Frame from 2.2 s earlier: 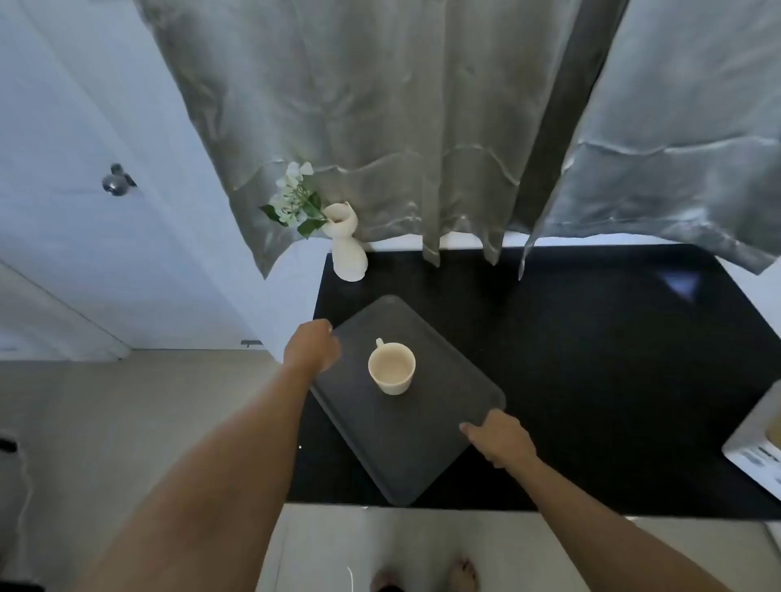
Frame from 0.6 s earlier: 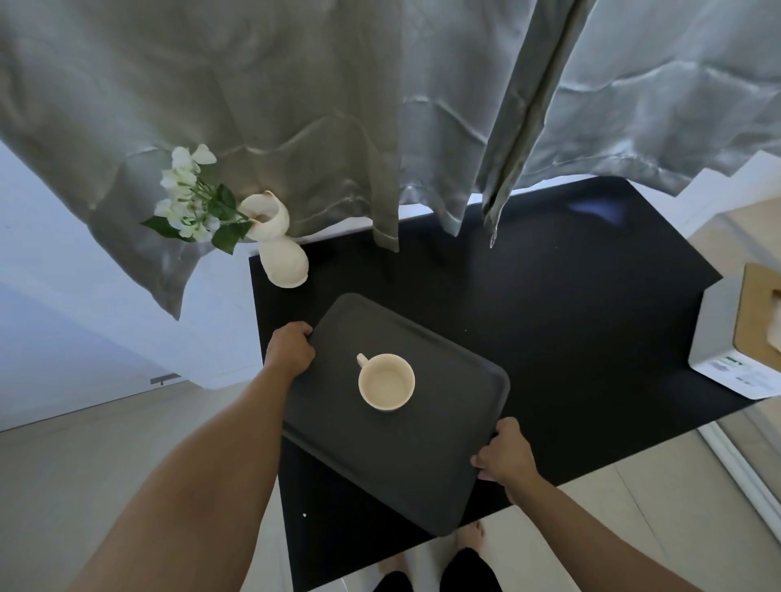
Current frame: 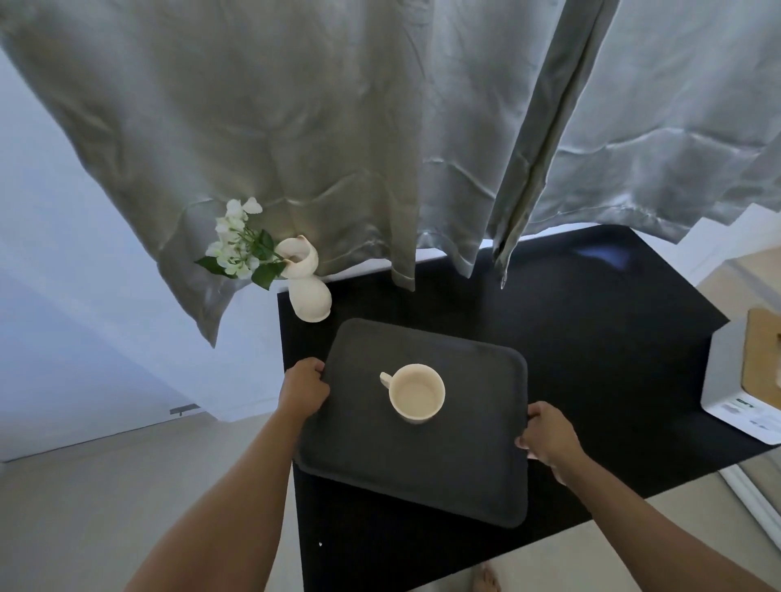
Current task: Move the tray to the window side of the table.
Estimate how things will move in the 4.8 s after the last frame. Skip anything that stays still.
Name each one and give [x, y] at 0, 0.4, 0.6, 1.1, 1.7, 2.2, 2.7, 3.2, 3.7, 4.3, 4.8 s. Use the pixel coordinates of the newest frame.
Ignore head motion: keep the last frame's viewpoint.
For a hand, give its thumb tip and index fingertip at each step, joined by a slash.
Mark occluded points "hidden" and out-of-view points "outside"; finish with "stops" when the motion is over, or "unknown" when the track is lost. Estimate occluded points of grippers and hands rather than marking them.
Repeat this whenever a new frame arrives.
dark gray tray with cup: [417, 420] [432, 399] [437, 384] [443, 355] [431, 338] [432, 323] [428, 317] stops
left hand: [321, 390]/[330, 379] [333, 387]/[337, 375] [341, 380]/[347, 371] [361, 364]/[366, 354] [354, 332]/[345, 320] [356, 324]/[355, 320] [356, 318]/[358, 314] [356, 314]/[351, 304] [359, 314]/[354, 306] [386, 306]/[376, 301] [464, 310]/[452, 306]
right hand: [518, 440]/[521, 414] [531, 399]/[528, 377] [536, 369]/[531, 351] [531, 324]/[523, 309] [513, 311]/[506, 296] [504, 291]/[498, 281] [500, 287]/[494, 278] [497, 285]/[492, 277] [500, 277]/[498, 278] [511, 277]/[511, 265] [570, 288]/[570, 268]

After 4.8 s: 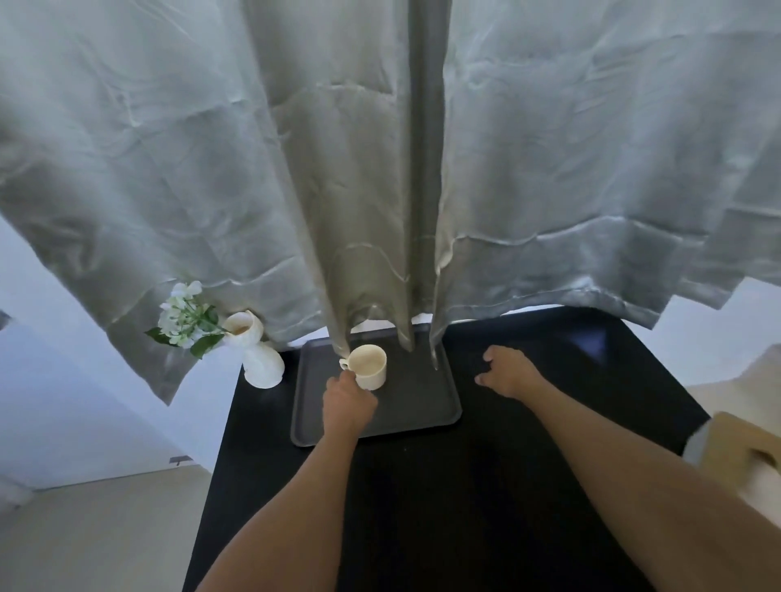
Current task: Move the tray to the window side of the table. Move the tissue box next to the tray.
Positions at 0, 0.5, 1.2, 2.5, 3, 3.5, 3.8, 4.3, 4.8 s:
white tissue box with wooden lid: [738, 461] [738, 461] [738, 461] [742, 499] [742, 500] [669, 453] [595, 411] [553, 360] [512, 335]
left hand: [362, 393]/[358, 387] [477, 434]/[458, 416] [720, 528]/[661, 503] [740, 540]/[689, 523] [741, 541]/[671, 512] [654, 481]/[664, 470] [561, 431]/[557, 419] [518, 358]/[514, 358] [472, 328]/[474, 330]
right hand: [477, 377]/[487, 355] [600, 420]/[612, 396] outside outside/[772, 426] outside/[763, 419] [723, 417]/[703, 388] [653, 383]/[641, 361] [604, 339]/[597, 324] [555, 310]/[554, 307]

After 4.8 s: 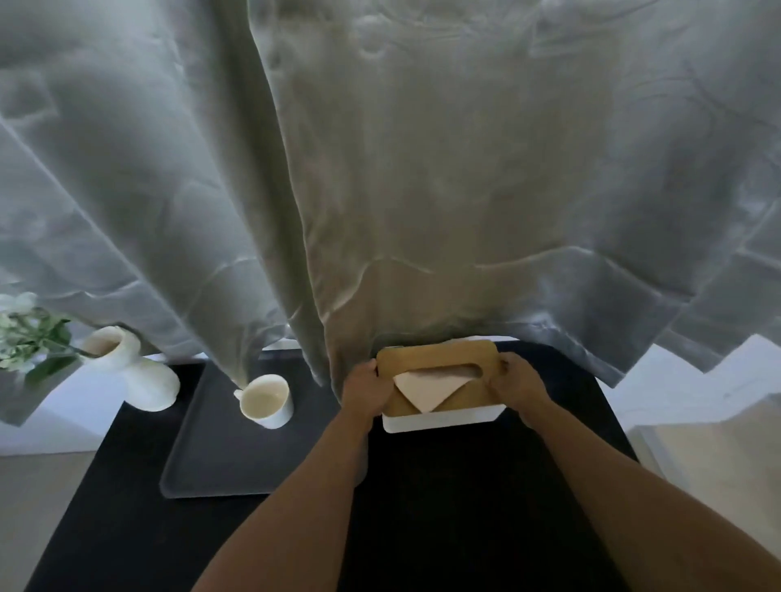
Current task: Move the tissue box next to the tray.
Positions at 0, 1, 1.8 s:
white tissue box with wooden lid: [441, 385] [425, 357] [421, 350]
left hand: [384, 378]/[389, 378] [377, 352]/[388, 348] [375, 342]/[383, 339]
right hand: [489, 367]/[493, 359] [471, 345]/[477, 339] [463, 345]/[471, 334]

